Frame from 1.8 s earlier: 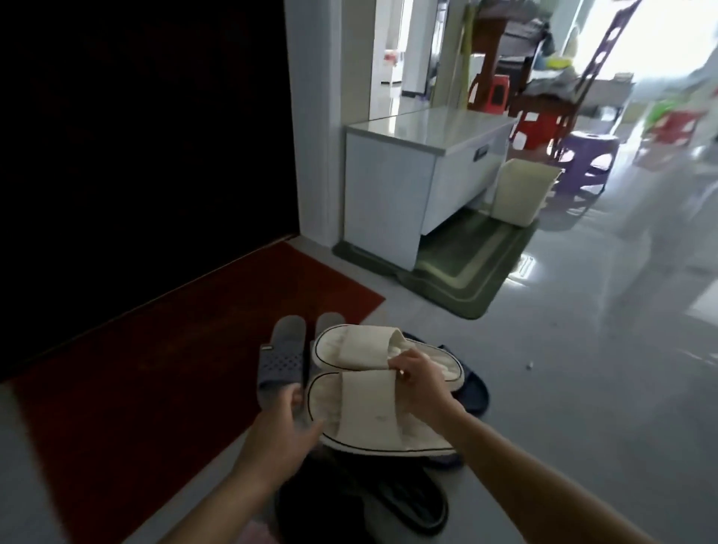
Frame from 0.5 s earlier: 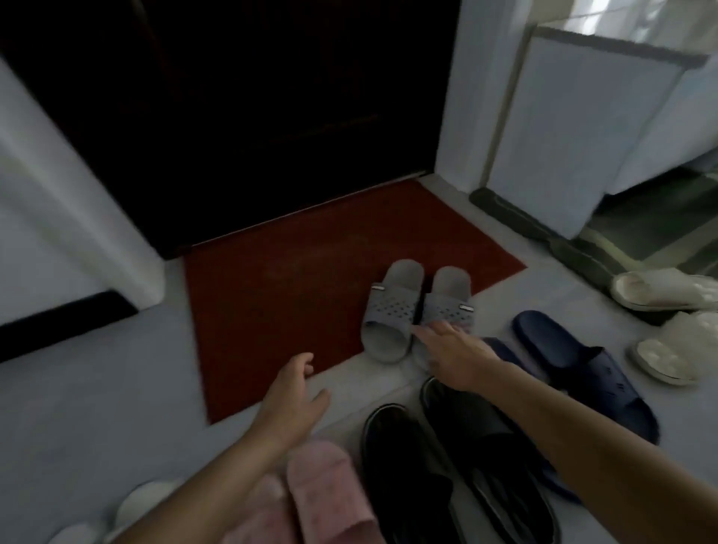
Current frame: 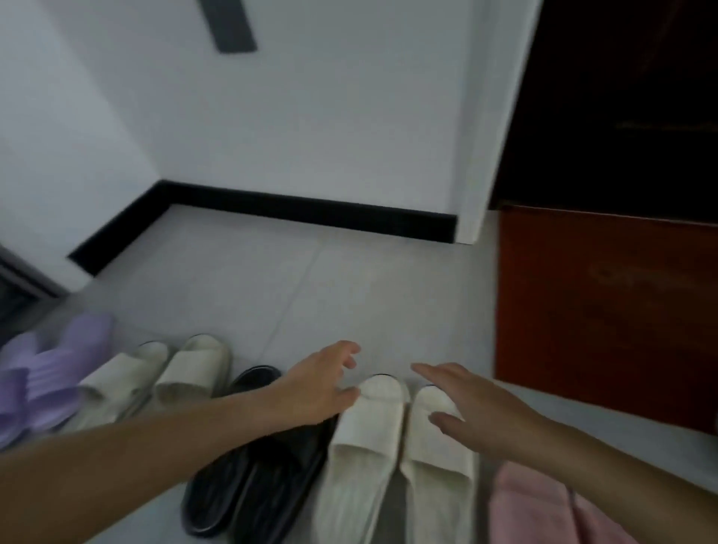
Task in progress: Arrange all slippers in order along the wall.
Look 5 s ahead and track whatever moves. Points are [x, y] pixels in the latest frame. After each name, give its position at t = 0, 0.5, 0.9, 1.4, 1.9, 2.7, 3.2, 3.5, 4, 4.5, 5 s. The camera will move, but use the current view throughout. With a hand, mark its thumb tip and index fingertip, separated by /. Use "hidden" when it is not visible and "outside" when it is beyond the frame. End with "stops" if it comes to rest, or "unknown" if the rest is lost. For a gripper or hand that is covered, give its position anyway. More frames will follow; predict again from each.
purple slipper: [11, 387] [11, 387] [11, 387] [11, 387] [12, 393] [59, 362] [44, 377] stops
purple slipper: [67, 370] [67, 370] [67, 370] [67, 370] [69, 367] [20, 331] [7, 349] [10, 357] [16, 356] [22, 353] [14, 353]
left hand: [362, 384]/[361, 343] [90, 390]/[89, 356] [72, 359]/[81, 342] [75, 376]/[82, 369] [23, 388]/[45, 354] [41, 345]/[43, 339] [40, 357]/[35, 350] [24, 366]/[16, 365] [37, 369]/[32, 370] [43, 361]/[41, 353] [38, 360]/[35, 360]
right hand: [426, 411]/[409, 358] [107, 387]/[103, 359] [88, 367]/[100, 348] [105, 352]/[111, 353] [82, 372]/[85, 367] [93, 333]/[109, 326] [44, 371]/[74, 341] [48, 371]/[63, 335] [38, 382]/[61, 337] [39, 380]/[61, 336] [30, 381]/[53, 335]

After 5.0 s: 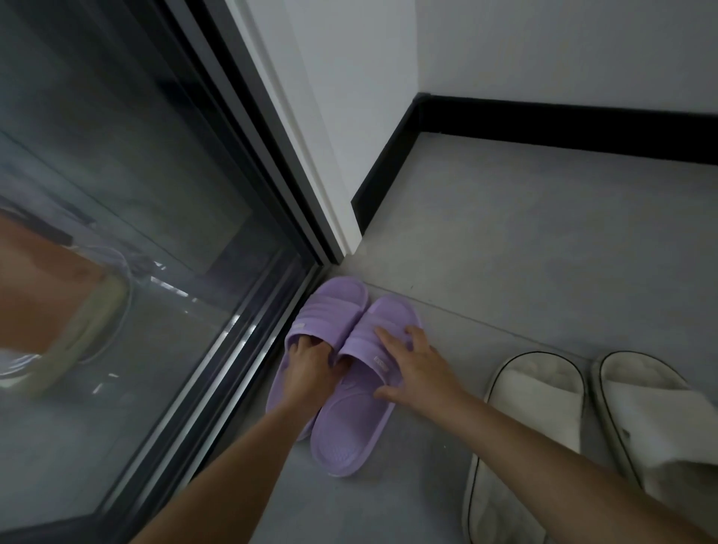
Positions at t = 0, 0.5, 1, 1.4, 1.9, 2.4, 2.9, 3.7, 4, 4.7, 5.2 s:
worn beige slipper: [525, 451] [525, 451] [505, 452] [446, 431] [448, 424] [452, 423] [455, 423] [449, 421] stops
worn beige slipper: [660, 437] [687, 494] [600, 476] [535, 454] [536, 461] stops
left hand: [347, 354]/[331, 349] [402, 401]/[370, 372] [491, 401]/[524, 361] [436, 375]/[463, 342] [432, 370]/[461, 332] [442, 376]/[467, 335] [481, 389]/[490, 355] [433, 382]/[411, 380] [417, 383]/[406, 384] [432, 412]/[410, 399] [427, 425]/[417, 376]
right hand: [374, 393]/[376, 325] [581, 409]/[574, 346] [660, 467]/[642, 393] [577, 449]/[576, 383] [578, 455]/[572, 385] [576, 457]/[573, 385] [564, 457]/[567, 389] [565, 464]/[601, 420] [569, 471]/[595, 480] [554, 472]/[588, 475] [556, 492]/[587, 451]

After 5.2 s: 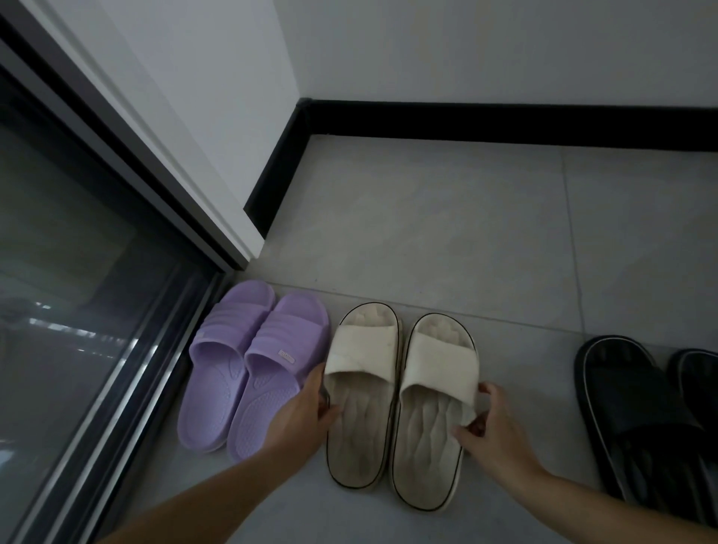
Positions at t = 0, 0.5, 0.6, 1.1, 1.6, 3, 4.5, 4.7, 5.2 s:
worn beige slipper: [362, 394] [361, 392] [361, 392] [354, 376] stops
worn beige slipper: [434, 411] [432, 410] [432, 409] [433, 387] stops
black slipper with white trim: [634, 421] [634, 421] [634, 421] [634, 421] [623, 440] [535, 427] stops
black slipper with white trim: [696, 398] [696, 398] [696, 398] [696, 398] outside [612, 444] stops
left hand: [340, 402]/[327, 360] [333, 397]/[327, 356] [331, 395]/[327, 357] [540, 431]/[526, 363] [580, 415]/[562, 388] [604, 423]/[554, 339] outside outside outside
right hand: [451, 430]/[471, 390] [448, 426]/[469, 388] [448, 426]/[469, 388] [600, 465]/[629, 404] outside [696, 430]/[699, 442] outside outside outside

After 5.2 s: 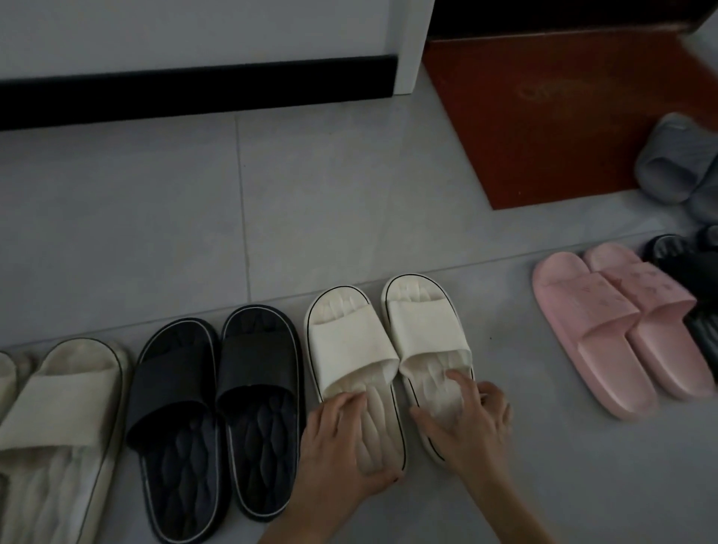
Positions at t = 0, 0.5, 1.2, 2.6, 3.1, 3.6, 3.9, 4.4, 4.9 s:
pink slipper: [592, 332] [592, 332] [592, 332] [592, 332] [580, 337] [539, 337] [538, 340] [506, 349] [505, 351]
pink slipper: [651, 317] [651, 317] [651, 317] [651, 317] [649, 310] [609, 319] [598, 322] [575, 328] [574, 332]
left hand: [405, 476]/[370, 391] [405, 478]/[365, 384] [404, 477]/[364, 384] [568, 323]/[525, 301] [556, 355]/[544, 348] [524, 348]/[508, 346] [515, 339]/[507, 347] [476, 351]/[470, 347] [482, 343]/[470, 351]
right hand: [412, 412]/[446, 373] [414, 436]/[443, 380] [414, 437]/[449, 377] [693, 351]/[712, 318] [629, 370]/[614, 320] [618, 347]/[619, 330] [603, 321]/[591, 286] [590, 331]/[574, 294] [588, 331]/[573, 297]

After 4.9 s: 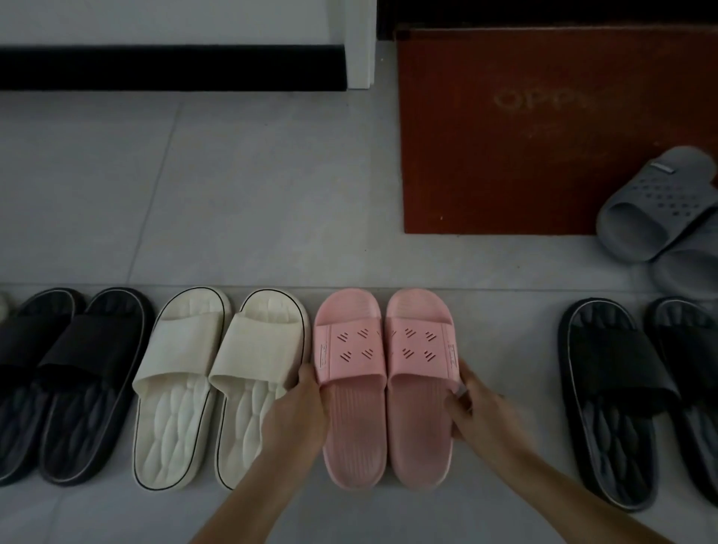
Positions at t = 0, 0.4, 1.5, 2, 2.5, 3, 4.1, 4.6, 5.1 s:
pink slipper: [351, 387] outside stops
large black slipper: [613, 400] [613, 400] [613, 400] [548, 406] [539, 402] [535, 402] [713, 395] stops
large black slipper: [688, 376] [688, 376] [693, 408] [635, 407] [625, 402] [619, 407] [680, 398] stops
left hand: [323, 374]/[313, 378] [329, 391]/[313, 386] [559, 433]/[502, 381] [490, 394]/[472, 396] [476, 394]/[462, 393] [474, 393]/[456, 388] outside outside outside
right hand: [444, 389]/[442, 348] [448, 415]/[448, 359] [676, 418]/[695, 391] [616, 396]/[644, 341] [614, 387]/[636, 331] [605, 391]/[635, 336] outside outside outside

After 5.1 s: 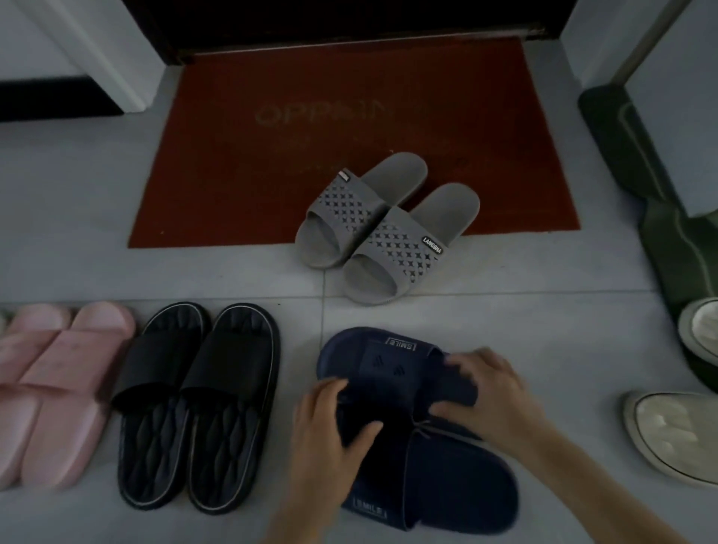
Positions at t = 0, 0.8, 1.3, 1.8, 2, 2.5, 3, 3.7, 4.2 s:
white slipper with black trim: [702, 330] [702, 330] [702, 330] [702, 330] [702, 330] [702, 330] [702, 330] outside outside
white slipper with black trim: [678, 436] [678, 436] [678, 436] [678, 436] [678, 436] [678, 436] [678, 436] [678, 436] outside
navy blue slipper: [406, 376] [424, 411] [408, 408] [396, 410] [395, 411] [399, 398] stops
navy blue slipper: [421, 480] [347, 427] [331, 413] [319, 413] stops
left hand: [382, 423]/[349, 376] [345, 431]/[293, 377] [350, 469]/[282, 416] [336, 476]/[274, 420] [341, 476]/[275, 418] [459, 393]/[416, 323] [451, 277]/[422, 213] [632, 415]/[590, 362] [561, 377]/[548, 365]
right hand: [429, 407]/[444, 355] [441, 402]/[453, 352] [427, 402]/[444, 353] [414, 406]/[435, 353] [414, 407]/[433, 355] [450, 408]/[483, 348] [510, 378]/[538, 319] outside [701, 428]/outside

